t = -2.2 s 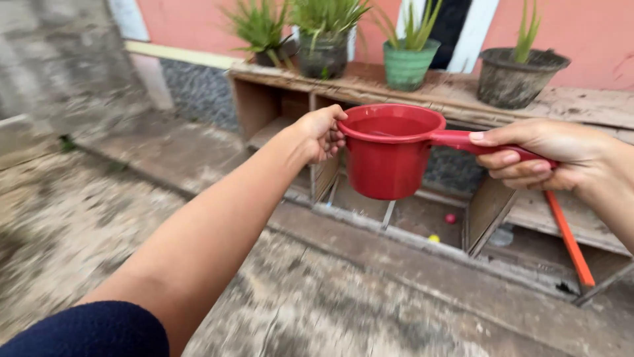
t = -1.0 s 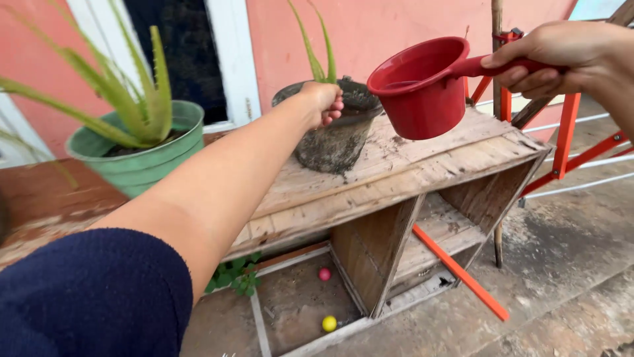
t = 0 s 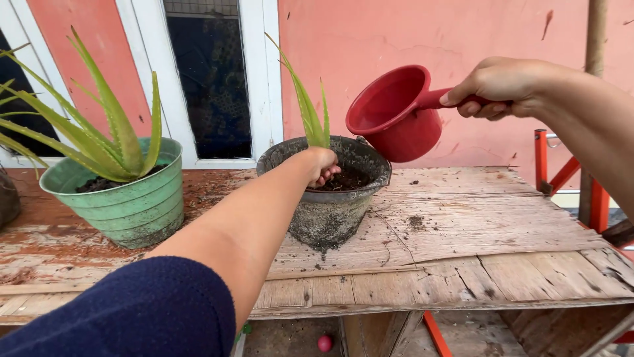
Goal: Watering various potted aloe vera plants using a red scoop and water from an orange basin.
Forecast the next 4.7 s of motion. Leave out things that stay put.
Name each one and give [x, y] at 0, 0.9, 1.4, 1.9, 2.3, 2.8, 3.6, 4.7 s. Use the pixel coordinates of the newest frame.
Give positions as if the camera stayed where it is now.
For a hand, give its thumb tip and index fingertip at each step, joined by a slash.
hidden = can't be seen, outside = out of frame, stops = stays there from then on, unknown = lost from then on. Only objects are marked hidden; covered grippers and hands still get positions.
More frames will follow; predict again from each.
red plastic water scoop: [398, 113] [355, 108] [365, 109] [363, 101] [352, 104] [385, 103] [414, 111] [409, 113]
left hand: [335, 160]/[338, 166] [319, 161]/[312, 163] [296, 155]/[297, 163] [304, 157]/[305, 165] [298, 159]/[297, 166] [307, 169]/[300, 172] [367, 156]/[364, 161] [324, 161]/[325, 166]
right hand: [447, 99]/[450, 111] [399, 75]/[402, 83] [395, 90]/[401, 97] [390, 84]/[393, 91] [377, 84]/[377, 91] [416, 82]/[424, 89] [469, 85]/[475, 96] [440, 94]/[446, 100]

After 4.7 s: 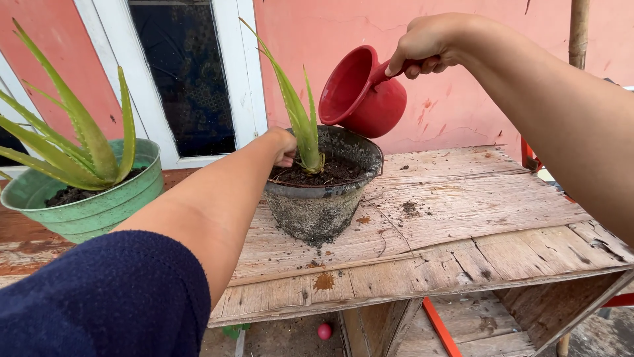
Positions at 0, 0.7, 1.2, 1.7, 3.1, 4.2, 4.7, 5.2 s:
red plastic water scoop: [364, 93] [370, 101] [405, 114] [362, 105] [213, 116] [227, 101] [229, 99] [215, 108]
left hand: [293, 146]/[294, 151] [317, 160]/[314, 170] [320, 144]/[317, 145] [263, 127]/[255, 135] [155, 204]/[138, 196] [135, 166]/[132, 172] [128, 175]/[127, 181] [124, 182]/[123, 191]
right hand: [392, 72]/[398, 78] [405, 78]/[423, 82] [499, 67]/[518, 81] [475, 69]/[499, 78] [224, 60]/[237, 70] [232, 54]/[244, 62] [241, 50]/[250, 61] [225, 75]/[236, 81]

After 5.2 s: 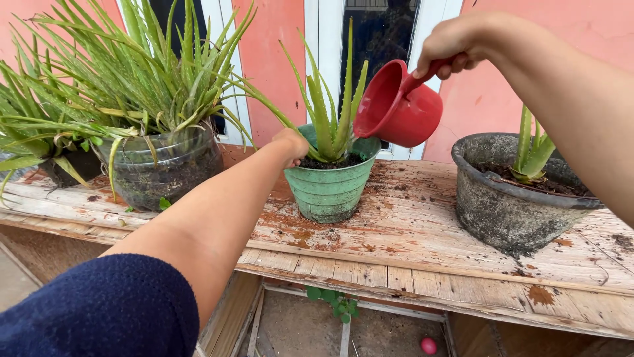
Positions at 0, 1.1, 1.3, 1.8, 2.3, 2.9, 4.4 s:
red plastic water scoop: [398, 104] [405, 98] [430, 101] [416, 110] [419, 104] [453, 109] [611, 128]
left hand: [303, 146]/[301, 153] [305, 146]/[305, 150] [308, 145]/[308, 149] [319, 144]/[314, 144] [314, 138]/[314, 141] [342, 152]/[343, 155] [454, 153]/[448, 156]
right hand: [419, 75]/[427, 83] [436, 73]/[437, 84] [445, 75]/[453, 84] [450, 75]/[455, 88] [441, 87]/[456, 94] [555, 128]/[570, 143] [631, 133]/outside

